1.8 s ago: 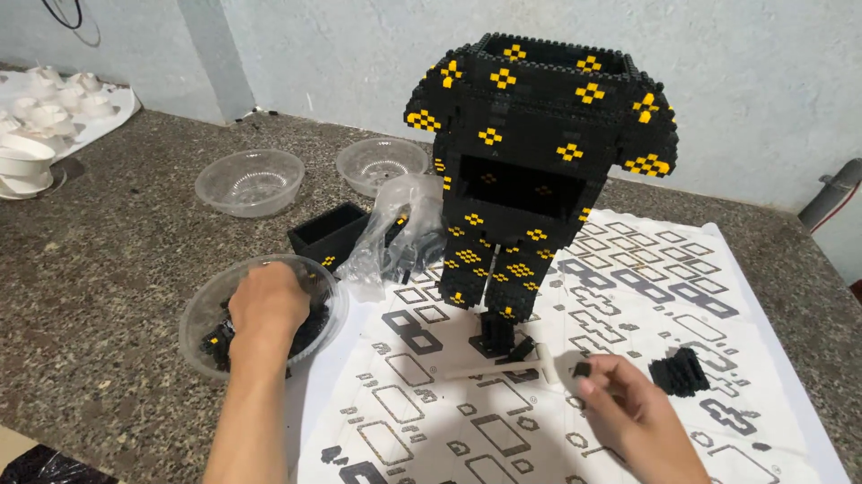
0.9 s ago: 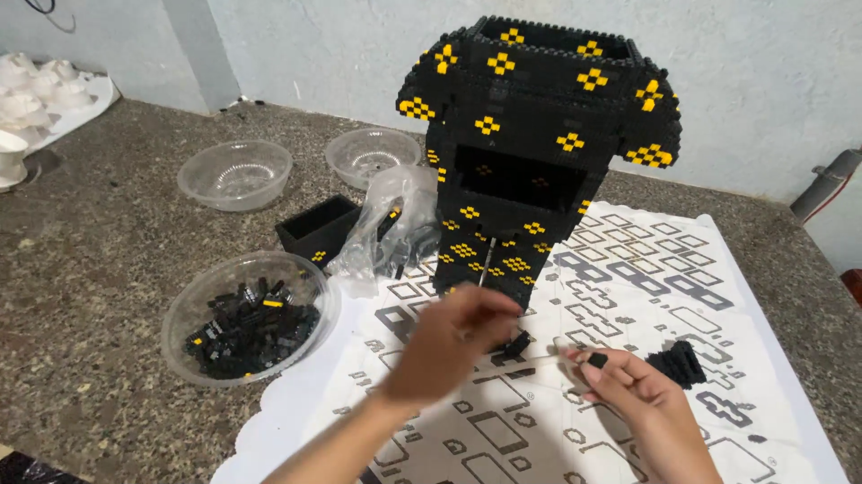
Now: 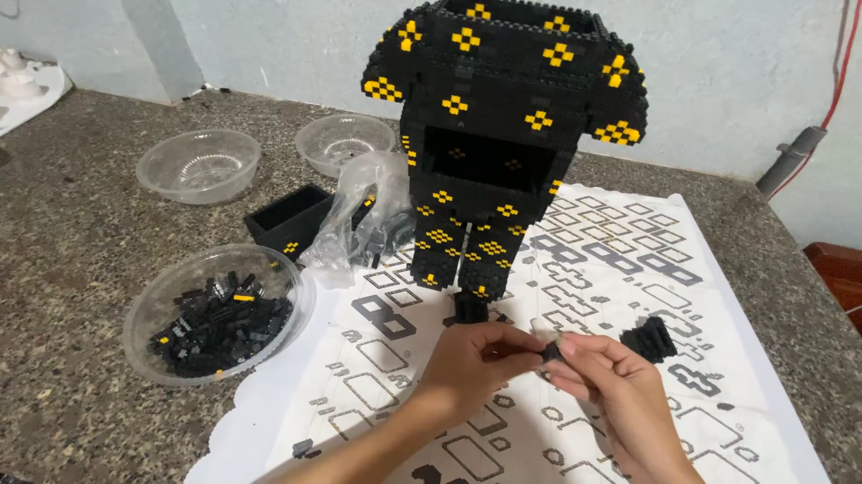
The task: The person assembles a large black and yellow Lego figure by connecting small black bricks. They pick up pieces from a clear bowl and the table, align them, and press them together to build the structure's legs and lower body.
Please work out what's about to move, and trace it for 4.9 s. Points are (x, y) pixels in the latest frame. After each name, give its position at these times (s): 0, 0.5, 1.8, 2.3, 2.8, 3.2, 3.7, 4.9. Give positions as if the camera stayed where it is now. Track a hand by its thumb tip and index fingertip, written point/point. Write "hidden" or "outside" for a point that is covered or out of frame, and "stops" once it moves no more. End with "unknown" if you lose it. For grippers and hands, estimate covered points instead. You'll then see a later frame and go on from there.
small white plastic hammer: (541, 334) (541, 334) (541, 334) (541, 334) (541, 334) (541, 334) (541, 334) (528, 357)
small black brick assembly: (552, 352) (553, 346) (551, 349) (550, 349) (550, 350) (549, 350) (547, 358) (530, 378)
left hand: (541, 360)/(542, 348) (535, 355)/(540, 344) (534, 359)/(536, 349) (536, 357)/(535, 350) (534, 357)/(534, 350) (536, 356)/(534, 352) (538, 359)/(537, 361) (503, 350)/(506, 362)
right hand: (564, 346)/(560, 339) (563, 353)/(557, 333) (559, 358)/(556, 338) (559, 357)/(553, 337) (561, 360)/(554, 339) (558, 362)/(553, 339) (552, 365)/(547, 339) (543, 384)/(544, 363)

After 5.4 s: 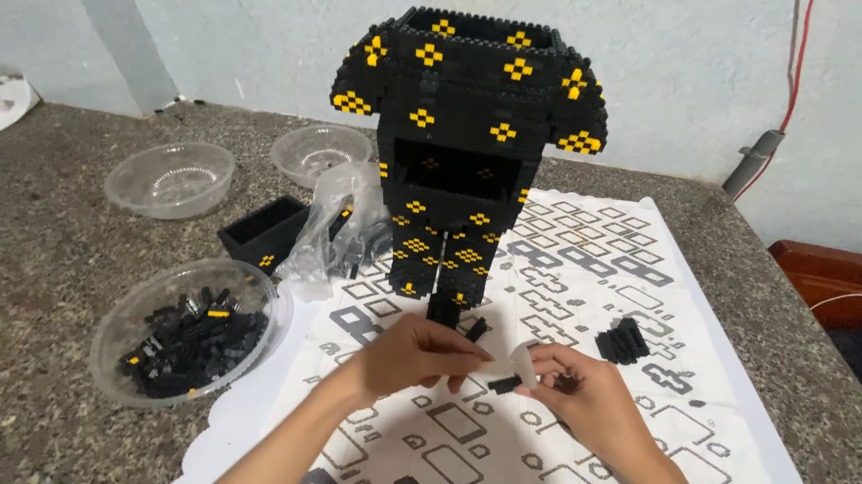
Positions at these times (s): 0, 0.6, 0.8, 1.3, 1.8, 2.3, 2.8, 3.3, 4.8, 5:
small white plastic hammer: (506, 367) (501, 377) (499, 378) (500, 364) (496, 361) (497, 375) (494, 369) (484, 364) (468, 355) (468, 355)
left hand: (477, 364)/(489, 364) (482, 372)/(493, 371) (480, 374)/(485, 375) (484, 364)/(487, 364) (478, 360)/(484, 360) (480, 371)/(484, 375) (488, 367)/(495, 373) (478, 365)/(483, 373) (487, 371)/(485, 378) (490, 377)/(488, 385)
right hand: (519, 389)/(519, 362) (521, 389)/(513, 364) (528, 388)/(514, 360) (501, 407)/(507, 347) (516, 399)/(507, 345) (505, 406)/(504, 346) (506, 405)/(508, 348) (511, 404)/(509, 347) (510, 393)/(516, 332) (515, 392)/(512, 342)

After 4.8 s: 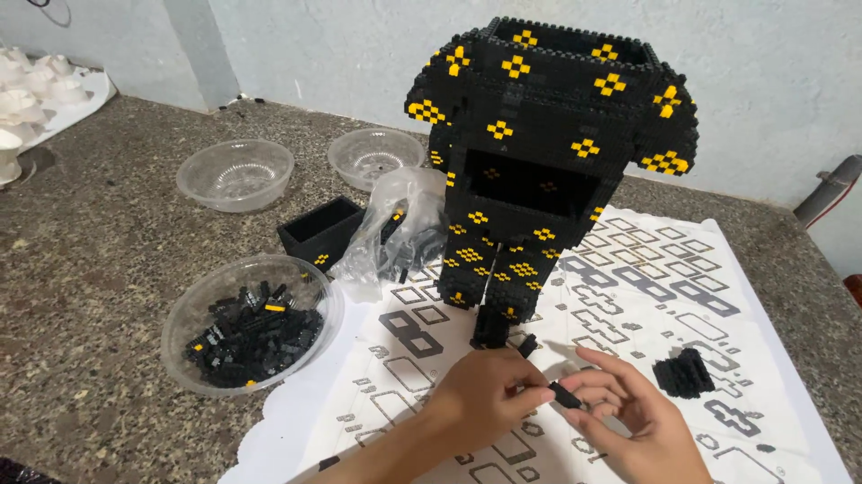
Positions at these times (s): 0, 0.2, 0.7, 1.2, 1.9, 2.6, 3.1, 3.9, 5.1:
small black brick assembly: (566, 395) (565, 398) (571, 402) (568, 410) (571, 388) (570, 386) (568, 387) (592, 379) (588, 374)
small black brick: hidden hidden hidden hidden hidden hidden (281, 299) (571, 356) (576, 362)
left hand: (547, 392)/(541, 398) (550, 399)/(545, 406) (557, 409)/(543, 421) (522, 399)/(515, 417) (276, 309)/(291, 299) (254, 309)/(260, 314) (276, 292)/(294, 295) (588, 355)/(592, 351) (571, 363)/(574, 357)
right hand: (566, 417)/(575, 353) (571, 416)/(569, 363) (575, 413)/(566, 373) (578, 416)/(565, 375) (588, 395)/(579, 360) (590, 395)/(580, 361) (587, 397)/(578, 363) (597, 395)/(593, 356) (591, 395)/(586, 357)

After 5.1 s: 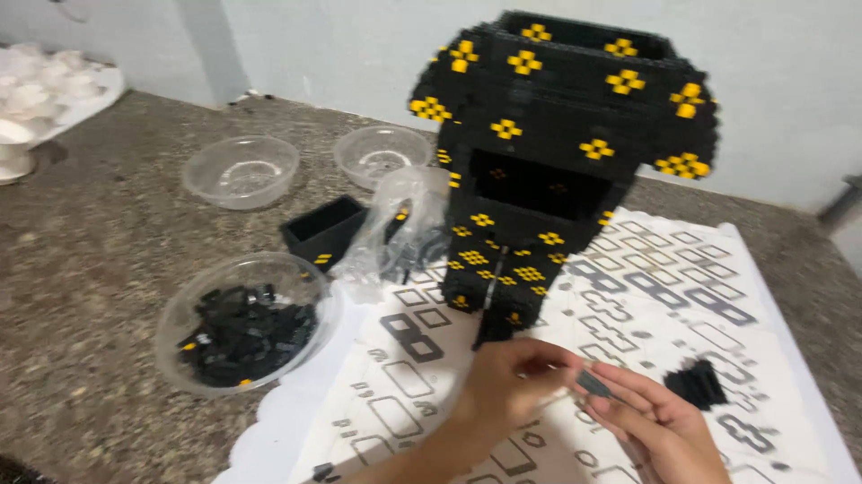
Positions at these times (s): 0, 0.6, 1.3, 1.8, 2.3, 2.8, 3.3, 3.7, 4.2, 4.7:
small white plastic hammer: hidden hidden hidden hidden hidden hidden hidden (572, 393) (571, 367) (572, 381)
small black brick assembly: (593, 384) (598, 379) (596, 380) (596, 381) (598, 382) (603, 387) (606, 390) (623, 383) (590, 403) (585, 401)
left hand: (575, 374)/(579, 367) (577, 374)/(585, 357) (577, 381)/(586, 367) (577, 377)/(583, 365) (580, 381)/(587, 364) (584, 386)/(590, 370) (589, 391)/(591, 374) (558, 422)/(549, 403) (557, 368)/(566, 375) (562, 385)/(561, 390)
right hand: (596, 407)/(592, 366) (601, 404)/(594, 365) (599, 407)/(596, 368) (602, 406)/(596, 368) (602, 409)/(599, 365) (600, 409)/(598, 368) (607, 410)/(603, 368) (620, 393)/(618, 371) (589, 412)/(583, 379) (596, 409)/(590, 386)

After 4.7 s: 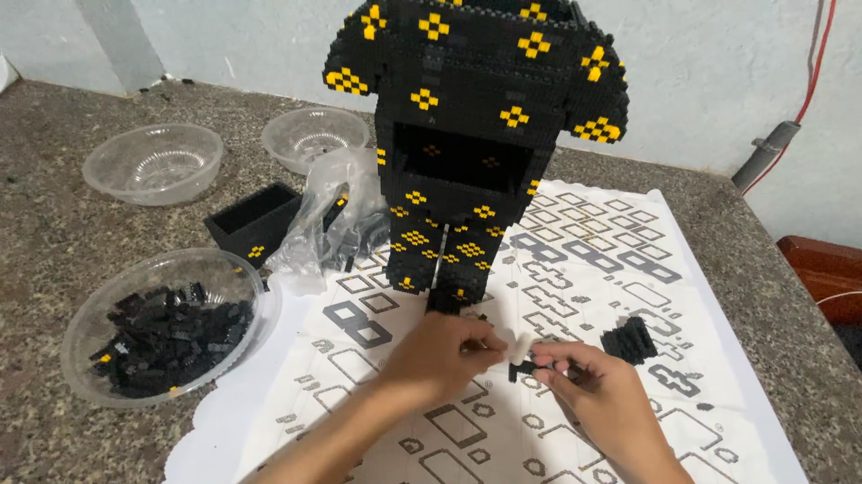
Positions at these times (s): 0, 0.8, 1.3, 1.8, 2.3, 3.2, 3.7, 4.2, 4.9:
small white plastic hammer: (510, 350) (528, 359) (507, 358) (514, 345) (513, 362) (469, 362) stops
small black brick assembly: (527, 367) (526, 371) (523, 369) (522, 366) (525, 371) (507, 384) (512, 381) (511, 380) (544, 364)
left hand: (501, 354)/(500, 359) (521, 360)/(501, 380) (493, 362)/(496, 365) (501, 349)/(503, 351) (502, 370)/(502, 365) (185, 283)/(189, 280) (180, 302)/(194, 291) (187, 288)/(175, 289) (523, 345)/(528, 349)
right hand: (536, 374)/(531, 353) (538, 377)/(535, 360) (538, 375)/(534, 358) (538, 370)/(538, 362) (537, 379)/(530, 353) (521, 399)/(503, 364) (524, 399)/(504, 363) (524, 398)/(505, 364) (555, 379)/(530, 343)

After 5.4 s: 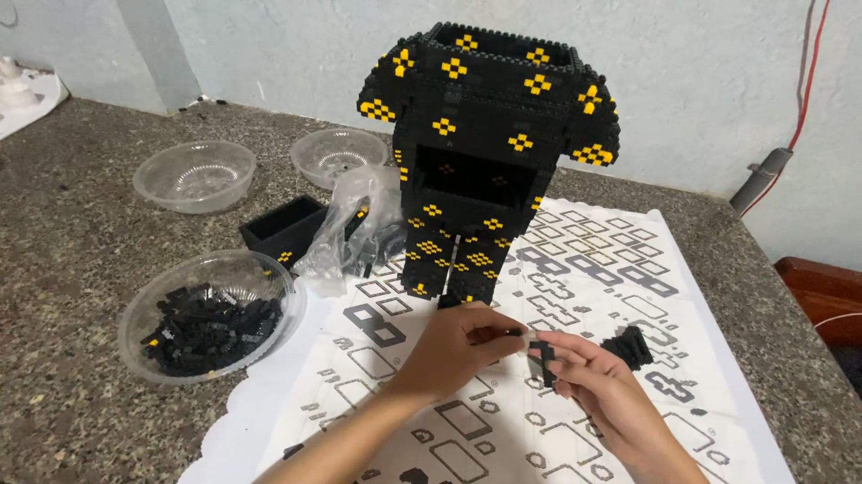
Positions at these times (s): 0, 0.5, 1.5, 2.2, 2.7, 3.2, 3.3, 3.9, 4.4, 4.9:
small white plastic hammer: (528, 337) (528, 337) (528, 337) (528, 337) (528, 337) (528, 337) (528, 337) (528, 337) (513, 350) (526, 364)
small black brick assembly: (545, 362) (547, 369) (544, 373) (542, 375) (542, 374) (542, 374) (540, 376) (529, 392) (520, 380) (527, 385)
small black brick: (516, 332) (516, 336) (532, 351) (531, 352) (531, 352) (533, 353) hidden hidden hidden hidden
left hand: (523, 339)/(527, 339) (515, 342)/(526, 332) (523, 360)/(537, 342) (521, 353)/(535, 344) (524, 355)/(537, 345) (521, 354)/(536, 345) (526, 357)/(534, 343) (515, 376)/(512, 374) (499, 359)/(497, 348) (504, 360)/(514, 374)
right hand: (549, 363)/(534, 336) (548, 358)/(539, 339) (550, 363)/(541, 350) (547, 365)/(541, 349) (545, 363)/(537, 349) (546, 362)/(537, 349) (544, 365)/(538, 351) (529, 385)/(526, 358) (531, 389)/(524, 355) (541, 385)/(534, 355)

